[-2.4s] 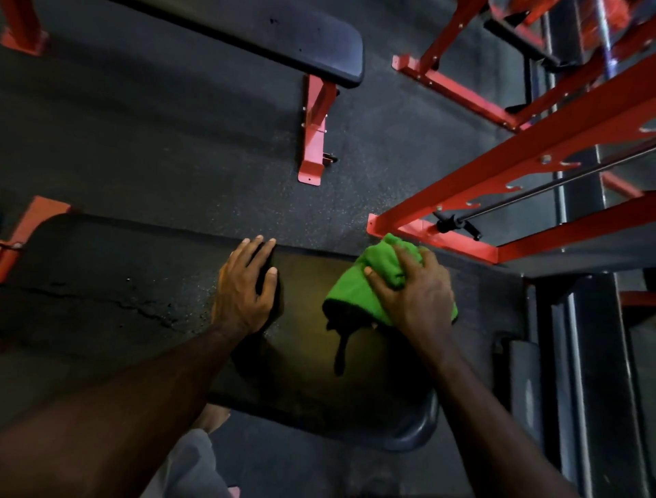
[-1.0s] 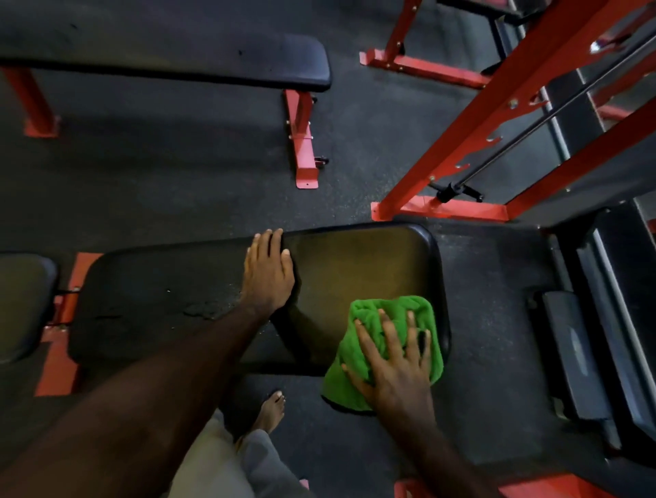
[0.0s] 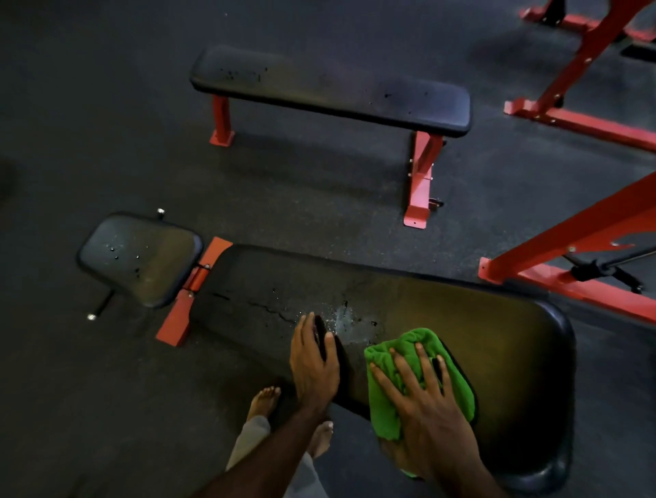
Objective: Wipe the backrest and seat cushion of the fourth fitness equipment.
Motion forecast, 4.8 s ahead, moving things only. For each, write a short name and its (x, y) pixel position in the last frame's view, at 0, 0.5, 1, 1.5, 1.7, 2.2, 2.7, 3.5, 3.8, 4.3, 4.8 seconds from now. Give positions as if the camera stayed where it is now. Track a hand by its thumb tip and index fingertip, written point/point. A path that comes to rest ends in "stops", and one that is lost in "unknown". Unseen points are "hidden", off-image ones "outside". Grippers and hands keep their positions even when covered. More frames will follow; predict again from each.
green cleaning cloth: (415, 388) (413, 385) (411, 382) (379, 339) (357, 363) (382, 337) (386, 296) (361, 273) (363, 271) (337, 277) (343, 315)
left hand: (327, 334)/(311, 317) (302, 316)/(288, 299) (301, 316)/(288, 299) (300, 317)/(287, 299) (300, 317)/(288, 299) (299, 317)/(288, 300) (301, 319)/(289, 300) (300, 320)/(288, 300) (301, 320)/(289, 300) (298, 321)/(288, 300) (295, 319)/(289, 300)
right hand: (382, 445)/(380, 376) (365, 423)/(372, 364) (367, 416)/(374, 358) (342, 346)/(354, 311) (324, 385)/(328, 341) (351, 355)/(359, 315) (359, 304)/(378, 274) (341, 263)/(370, 252) (343, 260)/(379, 250) (315, 279)/(333, 254) (321, 341)/(324, 304)

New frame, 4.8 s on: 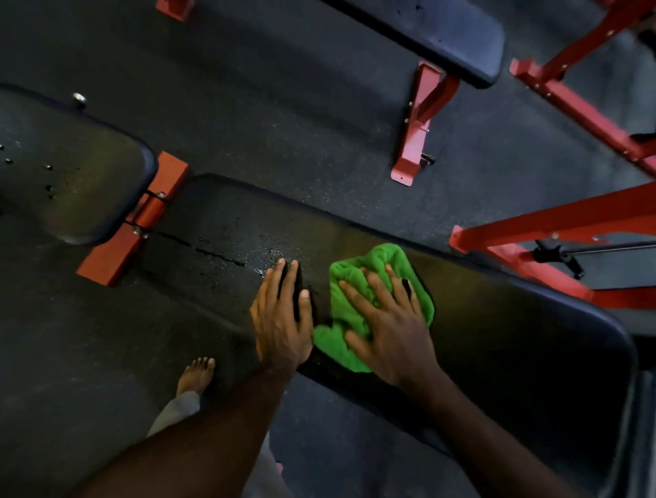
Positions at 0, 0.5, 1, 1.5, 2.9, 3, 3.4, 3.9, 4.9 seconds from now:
green cleaning cloth: (374, 301) (414, 306) (401, 342) (352, 352) (367, 338) (350, 327) (277, 258) (264, 274) (296, 230)
left hand: (301, 292)/(291, 266) (308, 292)/(293, 267) (307, 291)/(291, 266) (306, 292)/(292, 265) (217, 287)/(195, 267) (186, 277)/(157, 273) (184, 256)/(155, 269) (187, 255)/(158, 266) (187, 256)/(160, 265)
right hand: (344, 331)/(347, 281) (381, 321)/(399, 275) (350, 358)/(380, 307) (304, 380)/(329, 325) (306, 345)/(350, 302) (294, 338)/(331, 292) (232, 275)/(252, 236) (225, 295)/(236, 253) (274, 241)/(279, 207)

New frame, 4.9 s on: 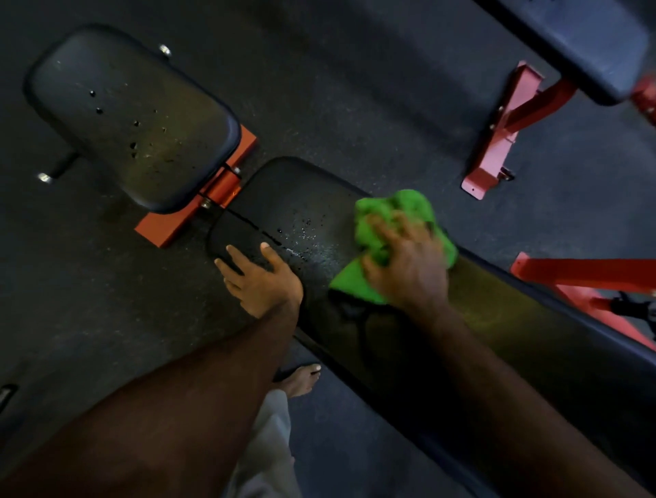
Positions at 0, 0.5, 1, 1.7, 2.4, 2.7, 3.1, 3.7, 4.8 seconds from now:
green cleaning cloth: (394, 244) (413, 230) (374, 238) (354, 248) (359, 234) (360, 232) (353, 218) (310, 188) (246, 212)
left hand: (263, 247)/(232, 250) (263, 245)/(231, 248) (264, 245)/(232, 249) (267, 245)/(232, 249) (275, 221)/(257, 195) (274, 220)/(259, 194) (274, 218)/(260, 191) (240, 201)/(241, 181) (214, 173)/(224, 179)
right hand: (367, 252)/(377, 214) (401, 209)/(431, 203) (335, 260)/(343, 213) (329, 276)/(330, 228) (325, 257)/(340, 211) (324, 258)/(341, 212) (309, 239)/(334, 191) (287, 190)/(305, 160) (218, 240)/(221, 204)

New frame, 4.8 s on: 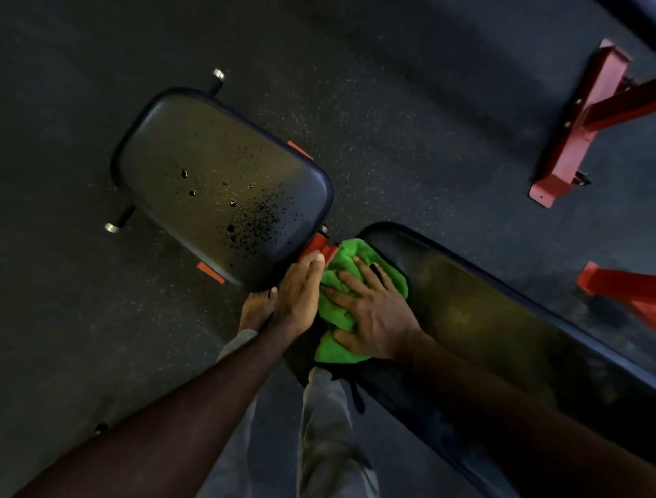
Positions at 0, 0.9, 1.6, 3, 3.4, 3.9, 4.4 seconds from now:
green cleaning cloth: (355, 296) (366, 313) (375, 324) outside outside outside outside
left hand: (321, 258)/(321, 252) (349, 267)/(346, 262) (354, 282)/(346, 260) outside outside outside outside
right hand: (332, 334)/(324, 284) (326, 337)/(343, 289) (322, 356)/(349, 302) outside outside outside outside

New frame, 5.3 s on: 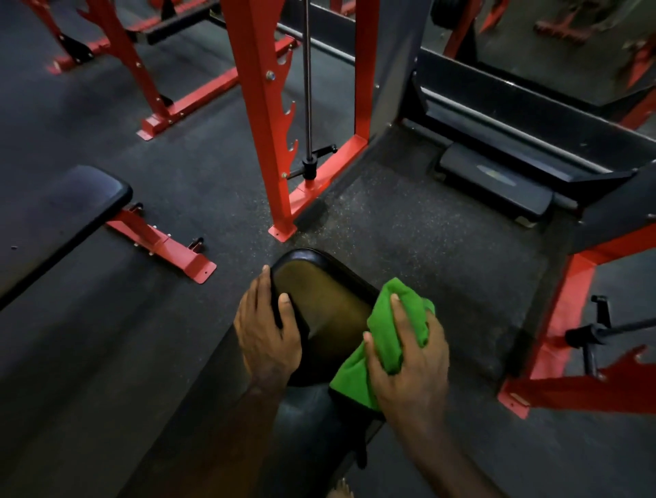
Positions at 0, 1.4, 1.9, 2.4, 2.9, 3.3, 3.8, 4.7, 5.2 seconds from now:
green cleaning cloth: (387, 342) (346, 399) (337, 420) (313, 386) (256, 402) (239, 365) (242, 342) (185, 416) outside
left hand: (283, 295)/(265, 268) (286, 297)/(264, 270) (285, 297)/(263, 271) (258, 309)/(248, 285) (192, 393)/(197, 373) (192, 396)/(197, 374) (193, 396)/(196, 373) outside/(126, 491) outside
right hand: (363, 343)/(392, 297) (299, 420)/(327, 368) (300, 441)/(324, 385) (286, 419)/(282, 364) (252, 444)/(221, 398) (234, 408)/(212, 369) (228, 367)/(221, 330) (169, 466)/(162, 421) outside

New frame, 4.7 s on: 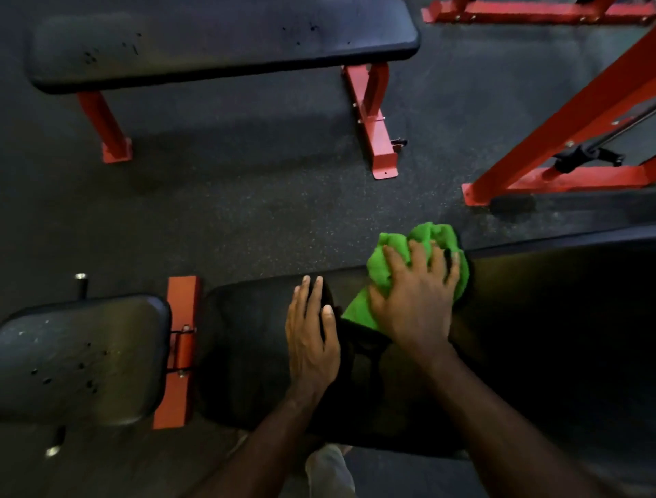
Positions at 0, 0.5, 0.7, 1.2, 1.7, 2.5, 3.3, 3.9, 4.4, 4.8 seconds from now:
green cleaning cloth: (410, 272) (329, 305) (339, 278) (273, 307) (240, 301) (198, 335) (214, 395) (256, 382) (294, 390) (353, 400)
left hand: (324, 306)/(316, 280) (275, 334)/(266, 311) (264, 334)/(255, 312) (227, 343)/(211, 330) (197, 352)/(193, 341) (165, 363)/(176, 355) (167, 344)/(180, 340) (213, 350)/(208, 335) (252, 349)/(246, 329) (323, 348)/(317, 318)
right hand: (369, 296)/(383, 258) (309, 338)/(303, 294) (311, 296)/(324, 259) (253, 339)/(249, 296) (220, 317)/(218, 283) (173, 363)/(179, 335) (200, 436)/(186, 402) (236, 445)/(228, 396) (268, 443)/(264, 398) (318, 450)/(322, 392)

